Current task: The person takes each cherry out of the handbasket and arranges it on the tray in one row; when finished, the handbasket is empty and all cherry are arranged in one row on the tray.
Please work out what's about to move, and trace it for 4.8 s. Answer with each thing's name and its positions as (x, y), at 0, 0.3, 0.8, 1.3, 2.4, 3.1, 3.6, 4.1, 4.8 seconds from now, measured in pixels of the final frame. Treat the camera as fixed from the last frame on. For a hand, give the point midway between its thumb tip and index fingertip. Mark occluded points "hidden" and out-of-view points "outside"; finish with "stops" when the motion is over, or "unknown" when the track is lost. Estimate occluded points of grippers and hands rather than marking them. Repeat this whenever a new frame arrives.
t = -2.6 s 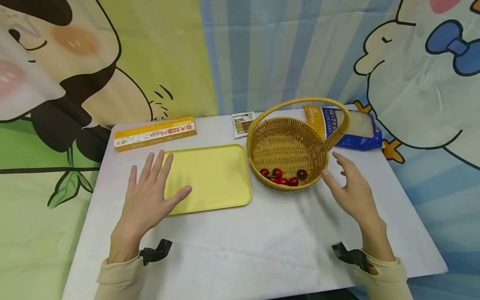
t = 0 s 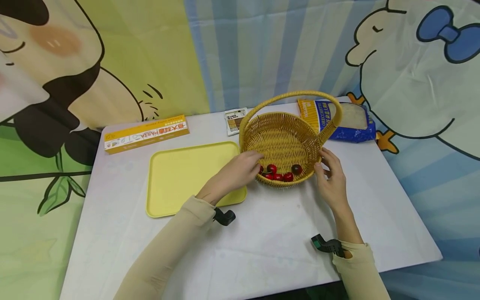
dark red cherry: (261, 169) (261, 169) hidden hidden (263, 170) (271, 164) (276, 163) (259, 167) (205, 169)
left hand: (261, 161) (258, 163) (259, 166) (261, 166) (261, 167) (271, 164) (274, 163) (256, 169) (202, 171)

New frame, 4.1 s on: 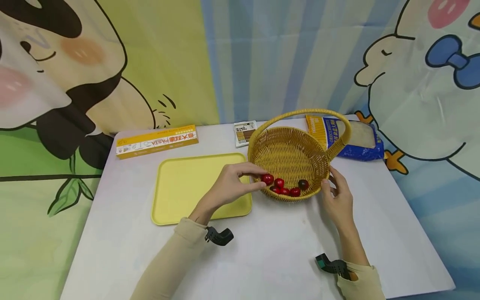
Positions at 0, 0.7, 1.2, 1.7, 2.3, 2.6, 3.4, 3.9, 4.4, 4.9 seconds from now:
dark red cherry: (268, 179) (215, 178) (184, 172) (176, 171) stops
left hand: (264, 180) (211, 180) (180, 173) (172, 172) (171, 172) (171, 168) (275, 173) (279, 173) (280, 174) (280, 178)

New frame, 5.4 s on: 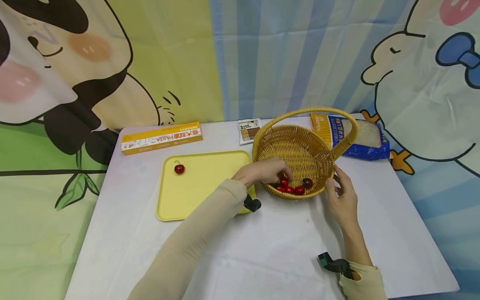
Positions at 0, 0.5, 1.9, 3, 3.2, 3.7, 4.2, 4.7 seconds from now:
red cherry: (284, 182) (285, 179) (282, 174) (247, 172) (237, 168) (212, 163) (199, 164) (192, 164)
left hand: (283, 180) (286, 181) (282, 174) (246, 174) (235, 170) (210, 165) (197, 166) (190, 166)

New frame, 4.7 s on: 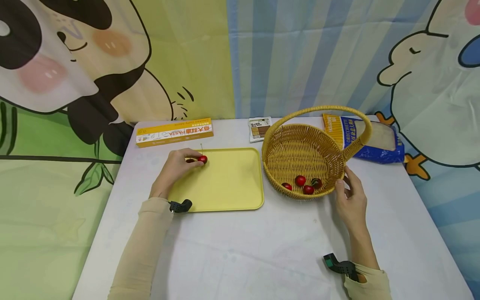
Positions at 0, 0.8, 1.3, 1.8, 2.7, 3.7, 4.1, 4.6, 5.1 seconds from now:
left hand: (200, 161) (197, 162) (195, 162) (197, 159) (293, 178) (303, 181) (302, 184) (299, 186) (303, 181)

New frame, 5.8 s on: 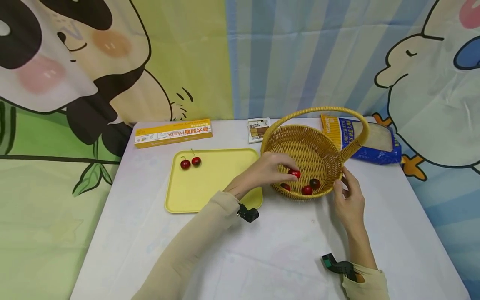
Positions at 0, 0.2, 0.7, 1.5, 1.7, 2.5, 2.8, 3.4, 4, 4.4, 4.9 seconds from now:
red cherry: (295, 174) (288, 174) (260, 170) (231, 162) (224, 161) (212, 160) (211, 160) stops
left hand: (297, 176) (290, 177) (262, 173) (232, 164) (224, 162) (211, 161) (211, 161) (209, 160) (232, 158) (297, 181) (305, 188)

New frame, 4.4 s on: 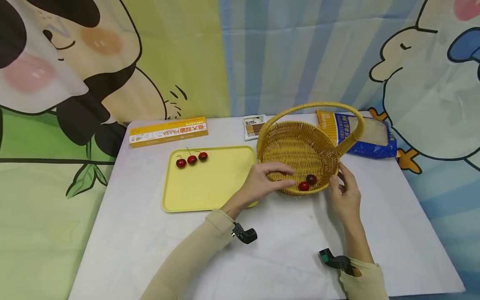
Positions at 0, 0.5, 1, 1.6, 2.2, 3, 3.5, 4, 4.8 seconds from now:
red cherry: (304, 187) (304, 187) (304, 186) (305, 185) (302, 172) (274, 172) (254, 171) (231, 162) (220, 154)
left hand: (293, 178) (302, 184) (304, 186) (304, 187) (302, 174) (274, 175) (254, 174) (230, 164) (219, 157)

